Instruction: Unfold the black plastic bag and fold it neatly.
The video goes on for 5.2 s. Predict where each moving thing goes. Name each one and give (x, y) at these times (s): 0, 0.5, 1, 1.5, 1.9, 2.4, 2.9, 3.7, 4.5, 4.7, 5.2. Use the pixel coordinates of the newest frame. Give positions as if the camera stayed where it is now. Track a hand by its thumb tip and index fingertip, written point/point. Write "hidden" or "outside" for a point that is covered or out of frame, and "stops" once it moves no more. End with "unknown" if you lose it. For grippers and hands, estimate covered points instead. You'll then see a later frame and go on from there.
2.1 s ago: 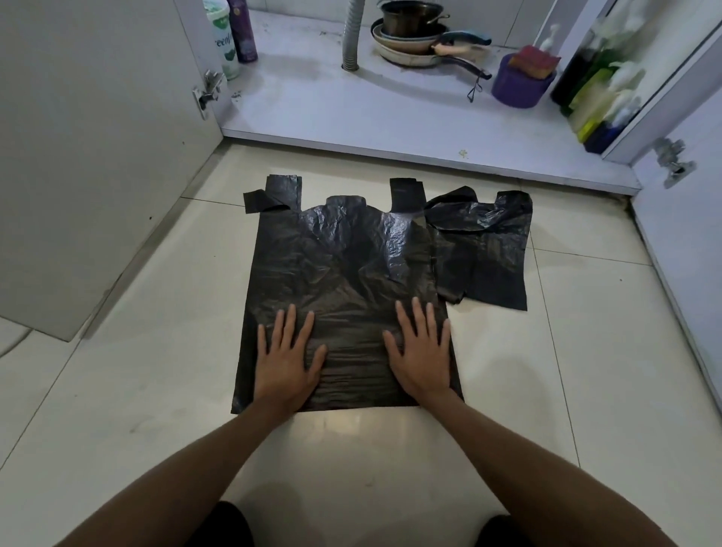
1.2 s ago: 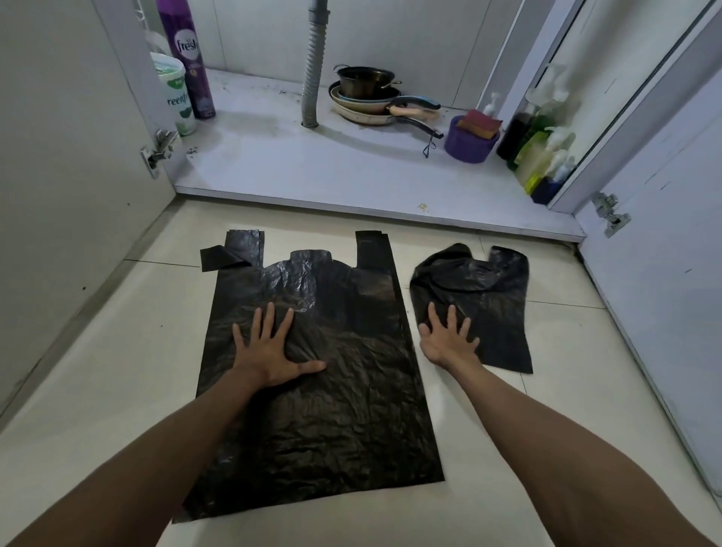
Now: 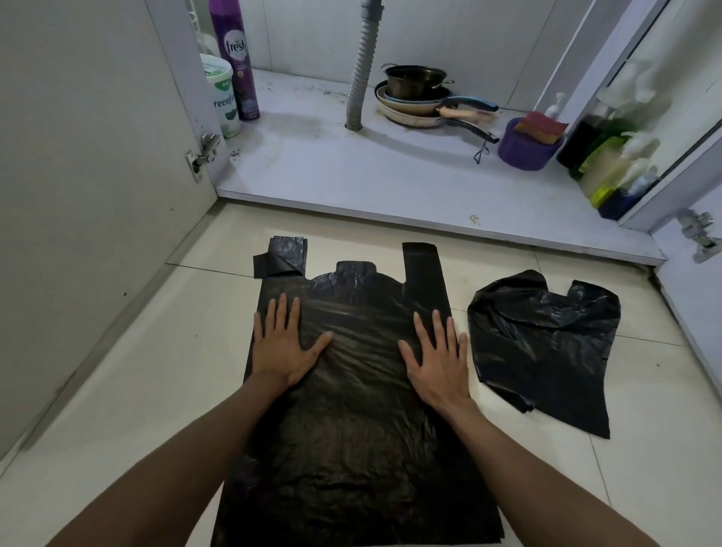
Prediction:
black plastic bag: (545, 347) (545, 347) (545, 347) (545, 347) (545, 347) (545, 347) (545, 347) (553, 338) (564, 331) (569, 328) (590, 332)
left hand: (330, 332)/(295, 296) (337, 278)/(306, 246) (343, 288)/(319, 258) (303, 314)/(282, 287) (335, 354)/(320, 321) (309, 407)/(290, 360) (351, 458)/(338, 405) (450, 395)/(438, 358) (542, 325)/(539, 338) (519, 307)/(518, 297) (610, 306)/(603, 303)
right hand: (405, 341)/(419, 313) (403, 342)/(417, 315) (393, 327)/(406, 303) (401, 311)/(416, 288) (376, 354)/(394, 321) (454, 404)/(466, 370) (399, 460)/(413, 414) (532, 402)/(540, 371) (600, 383)/(593, 363) (619, 368)/(614, 369) (638, 332)/(681, 325)

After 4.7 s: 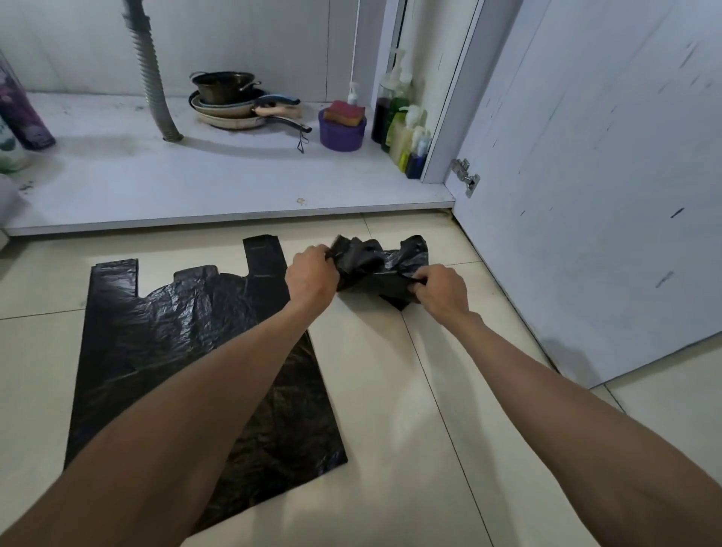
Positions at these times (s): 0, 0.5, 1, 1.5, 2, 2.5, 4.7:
black plastic bag: (378, 268) (382, 265) (405, 251) (419, 207) (309, 218) (205, 222) (215, 341)
black plastic bag: hidden hidden hidden (356, 282) (394, 303) stops
left hand: (327, 261)/(328, 254) (381, 239)/(380, 239) (436, 181)/(430, 182) (400, 104)/(401, 103) (173, 119)/(176, 112) (22, 120)/(26, 104) (137, 459)/(138, 433)
right hand: (414, 287)/(412, 289) (399, 253)/(419, 239) (436, 216)/(450, 203) (448, 183)/(451, 183) (379, 150)/(377, 152) (177, 107)/(222, 98) (298, 419)/(300, 405)

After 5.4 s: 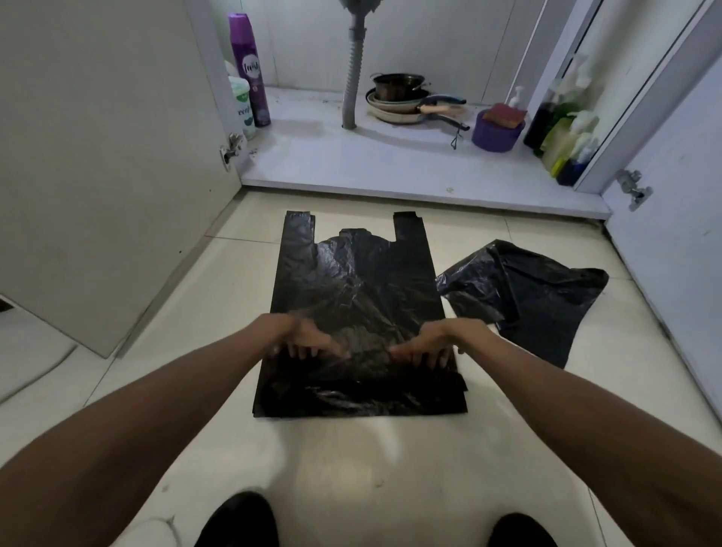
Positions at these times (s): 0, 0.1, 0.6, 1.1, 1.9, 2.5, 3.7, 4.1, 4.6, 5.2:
black plastic bag: (525, 295) (525, 295) (525, 295) (525, 295) (525, 295) (525, 295) (518, 299) (514, 297) (543, 270) (556, 220)
left hand: (349, 353)/(320, 357) (356, 340)/(334, 330) (306, 411)/(315, 320) (323, 353)/(320, 316) (323, 336)/(301, 299) (350, 281)/(349, 262) (471, 278)/(469, 253) (518, 336)/(527, 327) (548, 262)/(546, 257) (574, 161)/(571, 161)
right hand: (389, 350)/(416, 365) (382, 345)/(406, 342) (420, 402)/(413, 323) (423, 351)/(421, 326) (420, 323)/(445, 311) (359, 282)/(360, 260) (531, 262)/(530, 245) (541, 357)/(551, 334) (578, 294)/(575, 291) (594, 166)/(603, 155)

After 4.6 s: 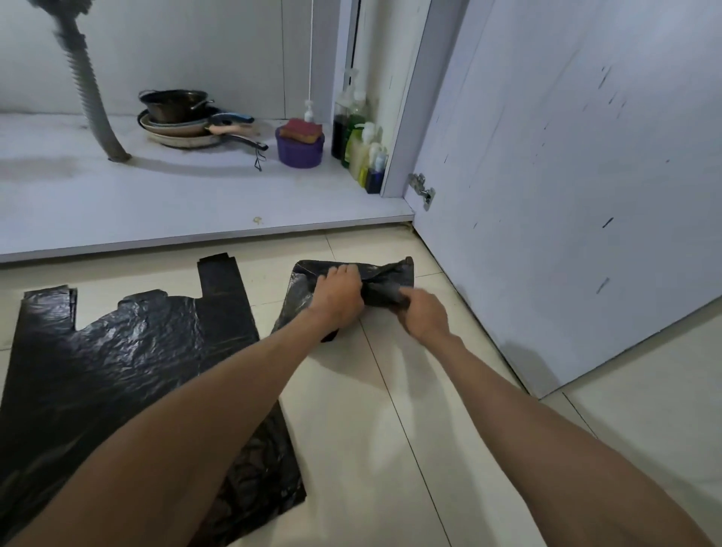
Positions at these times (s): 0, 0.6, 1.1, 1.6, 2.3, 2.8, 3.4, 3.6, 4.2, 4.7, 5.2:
black plastic bag: (361, 288) (343, 244) (288, 244) (244, 247) (105, 251) (65, 135) (115, 323) (132, 352) (146, 388) (142, 420) (151, 419)
left hand: (356, 284)/(356, 278) (336, 183)/(334, 182) (210, 171)/(170, 123) (166, 199)/(173, 193) outside outside (41, 408)/(69, 364) (35, 432)/(59, 407) outside/(22, 492) outside outside/(124, 428)
right hand: (392, 308)/(389, 305) (355, 186)/(362, 172) (350, 162)/(344, 164) (198, 163)/(222, 160) (186, 172)/(176, 173) (157, 109)/(147, 104) (227, 372)/(222, 363) (232, 401)/(230, 382) (261, 451)/(264, 430) (258, 489)/(266, 443) (180, 523)/(160, 416)

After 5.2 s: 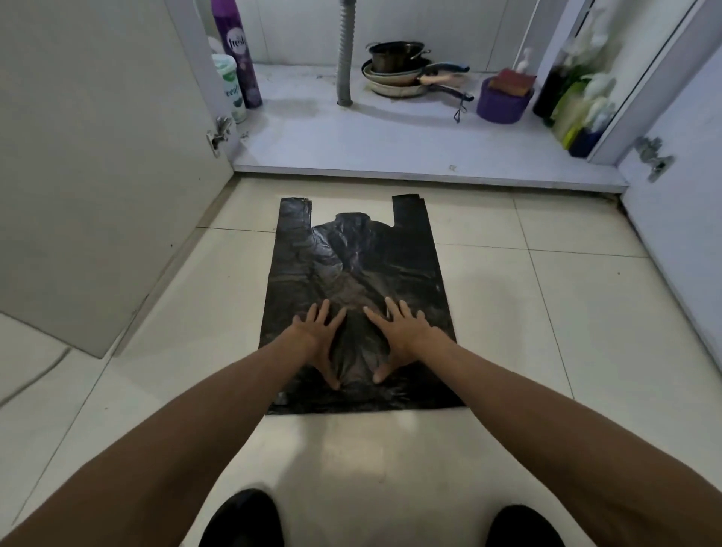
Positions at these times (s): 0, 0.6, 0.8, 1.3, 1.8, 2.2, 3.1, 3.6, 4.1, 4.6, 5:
stack of black plastic bags: (359, 310) (359, 310) (359, 310) (359, 310) (359, 310) (359, 310) (359, 311) (373, 303) (395, 186) (408, 228) (404, 271)
left hand: (336, 387)/(345, 304) (296, 364)/(310, 291) (332, 291)/(325, 269) (350, 260)/(350, 243) (301, 245)/(288, 228) (332, 294)/(325, 272) (300, 277)/(296, 289) (303, 263)/(308, 268) (314, 120)/(304, 131) (331, 211)/(319, 219) (328, 278)/(316, 289)
right hand: (376, 381)/(367, 305) (452, 346)/(448, 306) (405, 280)/(409, 264) (365, 258)/(371, 237) (403, 243)/(422, 228) (379, 299)/(392, 276) (423, 277)/(436, 291) (450, 251)/(440, 266) (493, 139)/(493, 143) (472, 236)/(484, 242) (470, 295)/(477, 303)

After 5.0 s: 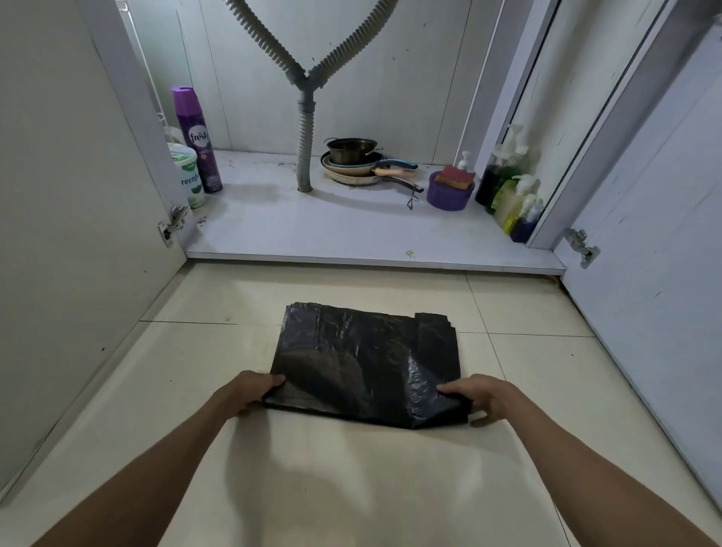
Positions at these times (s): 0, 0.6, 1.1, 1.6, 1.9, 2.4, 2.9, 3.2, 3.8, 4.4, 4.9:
stack of black plastic bags: (368, 365) (372, 373) (373, 378) (376, 382) (376, 374) stops
left hand: (285, 379)/(272, 392) (279, 379)/(271, 397) (279, 379)/(265, 401) (299, 375)/(282, 353) (361, 377)/(340, 338) (329, 361)/(305, 330) (371, 351)/(370, 324) (370, 352)/(366, 322) (313, 378)/(300, 345) unknown
right hand: (436, 391)/(445, 397) (444, 427)/(454, 429) (446, 430)/(466, 433) (445, 428)/(474, 409) (381, 381)/(432, 353) (417, 379)/(457, 356) (386, 363)/(403, 333) (383, 360)/(406, 326) (419, 398)/(434, 363) (355, 442)/(373, 390) (374, 418)/(375, 387)

